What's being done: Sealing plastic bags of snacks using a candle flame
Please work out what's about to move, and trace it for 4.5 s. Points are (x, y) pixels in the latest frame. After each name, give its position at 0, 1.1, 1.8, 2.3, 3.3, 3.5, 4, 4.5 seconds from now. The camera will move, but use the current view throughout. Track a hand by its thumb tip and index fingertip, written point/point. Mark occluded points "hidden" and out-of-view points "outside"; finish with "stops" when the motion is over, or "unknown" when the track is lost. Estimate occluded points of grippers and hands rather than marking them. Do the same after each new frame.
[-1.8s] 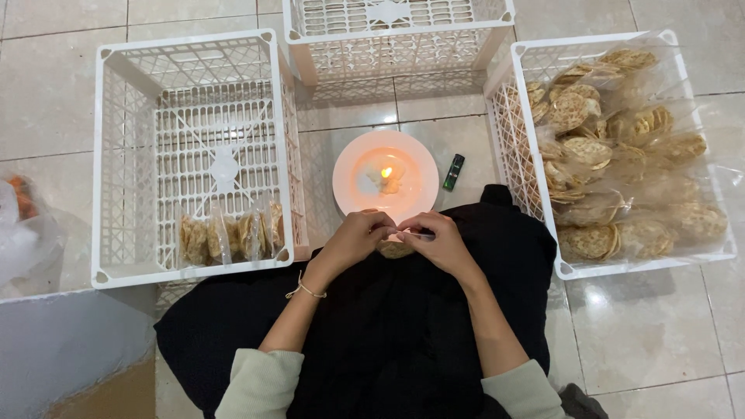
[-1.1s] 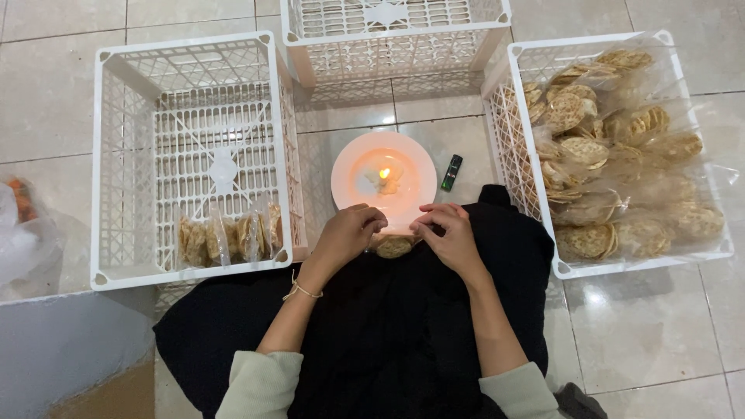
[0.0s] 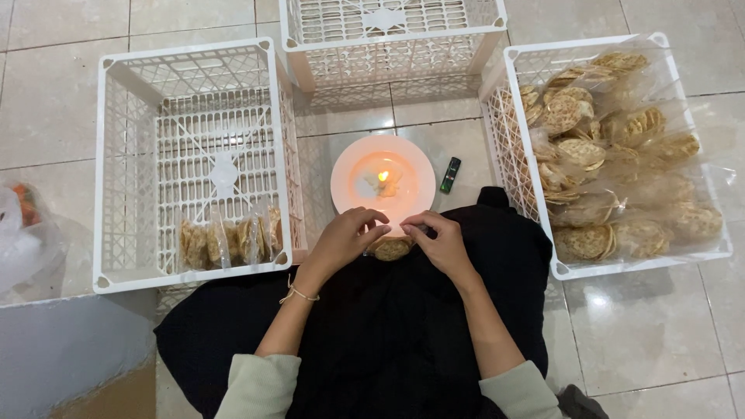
left hand: (387, 232)/(388, 226) (383, 228)/(378, 226) (367, 221)/(365, 226) (401, 226)/(398, 226) (377, 223)/(380, 216) (376, 223)/(379, 220) (378, 225)/(381, 227) (379, 226)/(384, 230)
right hand: (403, 226)/(401, 225) (413, 220)/(416, 223) (410, 223)/(414, 227) (408, 225)/(410, 227) (420, 220)/(415, 216) (423, 221)/(414, 222) (413, 231)/(409, 221) (412, 224)/(409, 221)

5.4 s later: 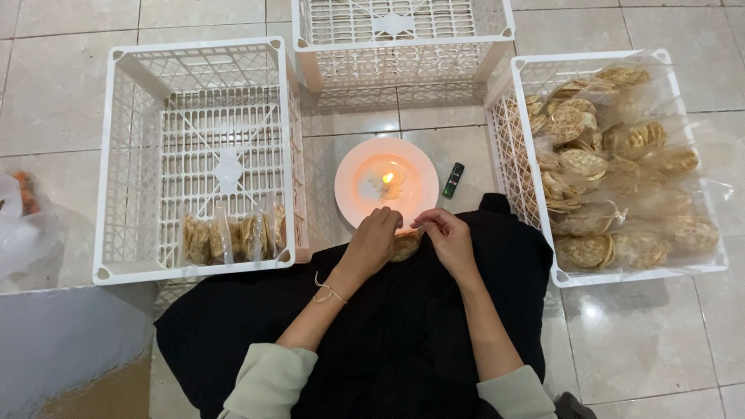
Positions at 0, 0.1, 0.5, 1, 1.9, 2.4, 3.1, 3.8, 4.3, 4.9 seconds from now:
clear plastic bag of round chips: (404, 246) (403, 246) (400, 245) (391, 249) (397, 245) (393, 243) (387, 236) (381, 231) (375, 230) (372, 230)
left hand: (396, 225)/(398, 228) (399, 225)/(397, 228) (400, 222)/(397, 231) (391, 228)/(394, 237) (390, 232)/(391, 227) (388, 219)/(387, 223) (370, 206)/(362, 199) (357, 202)/(357, 206) (347, 195)/(350, 203) (346, 204)/(346, 209)
right hand: (422, 222)/(413, 219) (422, 223)/(413, 218) (416, 224)/(410, 213) (401, 232)/(402, 227) (402, 223)/(404, 209) (402, 218)/(402, 212) (403, 201)/(401, 203) (398, 197)/(396, 197) (392, 194)/(390, 196) (385, 192)/(383, 195)

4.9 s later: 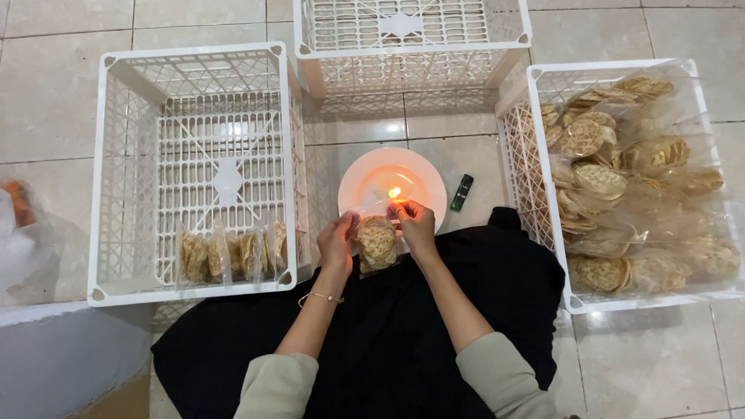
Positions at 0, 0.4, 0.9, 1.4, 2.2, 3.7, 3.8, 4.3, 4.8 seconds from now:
left hand: (350, 214)/(350, 218) (349, 211)/(351, 217) (349, 209)/(353, 214) (351, 206)/(352, 210) (356, 203)/(359, 205) (364, 203)/(366, 206) (364, 205)/(366, 207) (358, 211)/(359, 211) (360, 211)/(362, 211)
right hand: (391, 203)/(389, 206) (390, 203)/(388, 206) (392, 202)/(389, 206) (394, 201)/(391, 204) (399, 200)/(396, 203) (413, 202)/(408, 204) (413, 204)/(407, 207) (406, 214)/(404, 213) (420, 205)/(421, 200)

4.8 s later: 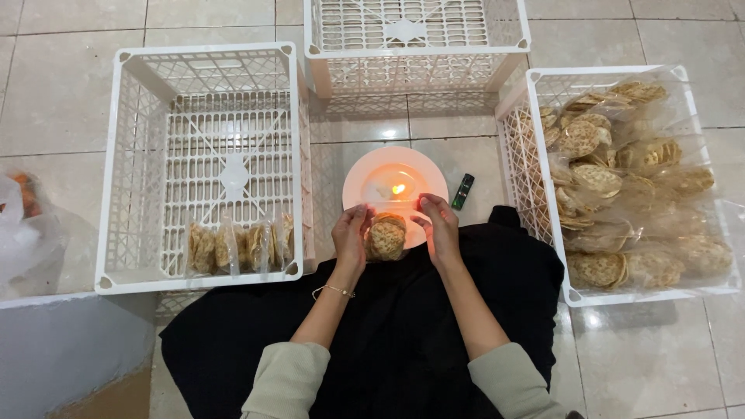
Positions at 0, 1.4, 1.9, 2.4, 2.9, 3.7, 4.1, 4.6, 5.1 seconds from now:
right hand: (422, 199)/(422, 194) (422, 199)/(432, 182) (421, 196)/(419, 191) (418, 199)/(418, 192) (416, 200)/(415, 196) (410, 206)/(407, 205) stops

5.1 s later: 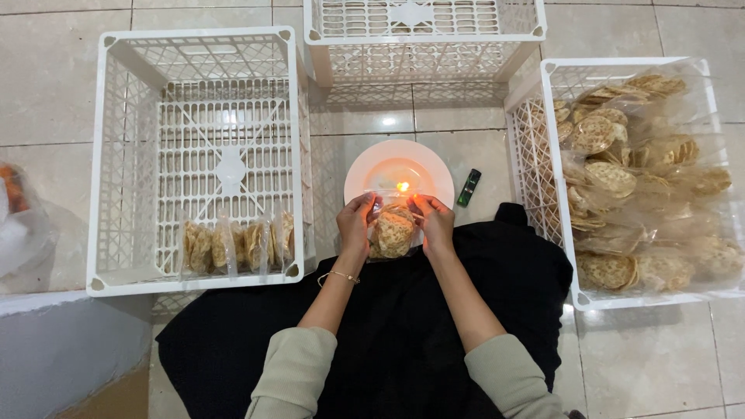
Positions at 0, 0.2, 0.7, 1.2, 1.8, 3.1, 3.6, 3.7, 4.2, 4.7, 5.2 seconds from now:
left hand: (372, 193)/(373, 195) (372, 194)/(374, 196) (377, 195)/(379, 195) (380, 195)/(383, 196) (380, 199)/(381, 198) (388, 200)/(390, 199) (392, 201)/(393, 200) (392, 201)/(394, 201) (394, 201)/(396, 202) (392, 201)/(394, 200) (382, 200)/(384, 200)
right hand: (415, 196)/(412, 197) (416, 196)/(414, 197) (420, 196)/(418, 196) (424, 197)/(421, 196) (425, 202)/(423, 207) (414, 206)/(419, 200) (440, 191)/(439, 194) (426, 200)/(436, 186) (416, 204)/(422, 192) (411, 204)/(415, 203) (430, 201)/(428, 194)

